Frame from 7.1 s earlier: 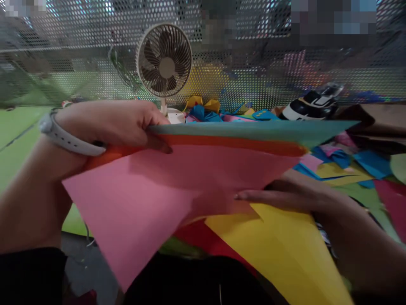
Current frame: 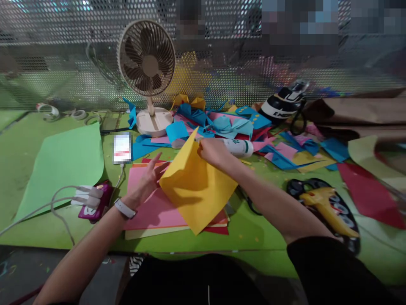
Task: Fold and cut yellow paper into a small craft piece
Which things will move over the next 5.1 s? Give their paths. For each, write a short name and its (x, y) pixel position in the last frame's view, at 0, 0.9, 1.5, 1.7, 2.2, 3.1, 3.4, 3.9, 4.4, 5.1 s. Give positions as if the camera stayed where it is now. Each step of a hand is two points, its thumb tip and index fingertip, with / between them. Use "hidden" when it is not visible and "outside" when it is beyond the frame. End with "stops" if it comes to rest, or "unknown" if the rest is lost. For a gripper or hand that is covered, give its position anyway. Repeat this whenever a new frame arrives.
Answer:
yellow paper sheet: hidden (181, 180) (168, 162) (180, 192) (179, 194) (169, 201) (169, 201) (191, 175) (190, 193) (171, 195)
left hand: (157, 169)/(164, 153) (157, 161)/(157, 160) (142, 181)/(121, 149) (152, 217)/(143, 183) (155, 210)/(141, 180) (138, 181)/(137, 179) (132, 179)/(133, 176) (154, 211)/(167, 200) (157, 188)/(161, 162) (144, 199)/(139, 185)

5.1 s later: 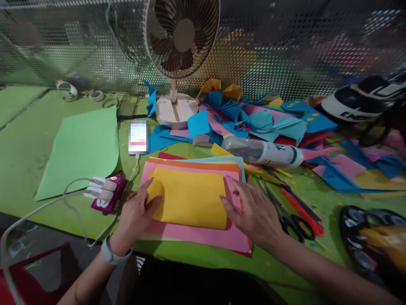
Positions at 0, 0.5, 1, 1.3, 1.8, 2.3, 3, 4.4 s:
yellow paper sheet: (188, 198) (183, 197) (192, 190) (189, 193) (186, 195) (187, 197) (187, 196) (190, 196)
left hand: (158, 197)/(153, 180) (154, 202)/(158, 193) (162, 200)/(170, 196) (160, 207)/(163, 203) (166, 195)/(161, 175) (167, 185)/(161, 177) (166, 175)/(165, 166) (198, 223)/(196, 193)
right hand: (221, 201)/(223, 179) (197, 230)/(190, 204) (208, 220)/(197, 205) (208, 222)/(195, 208) (206, 225)/(193, 211) (208, 225)/(194, 210) (207, 226)/(195, 211) (207, 252)/(196, 212)

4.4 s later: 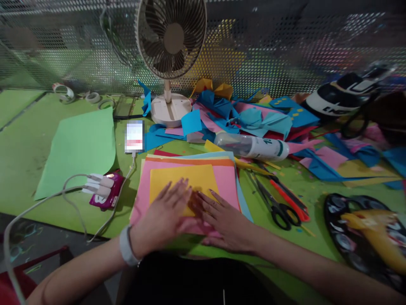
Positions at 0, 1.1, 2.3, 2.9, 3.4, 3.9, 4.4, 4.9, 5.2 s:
yellow paper sheet: (184, 190) (182, 178) stops
orange and black utility knife: (289, 198) (289, 198) (286, 182) (274, 192) (244, 185) (245, 185) (241, 198) (237, 201) (240, 203)
left hand: (191, 215)/(189, 187) (195, 257)/(201, 209) (181, 225)/(191, 192) (200, 223)/(206, 188) stops
right hand: (202, 242)/(190, 205) (197, 253)/(201, 203) (281, 184)/(282, 182) (278, 196)/(276, 192) (245, 181)/(253, 190) (244, 181)/(252, 191) (232, 203)/(243, 195) (236, 208)/(232, 196) (244, 210)/(237, 197)

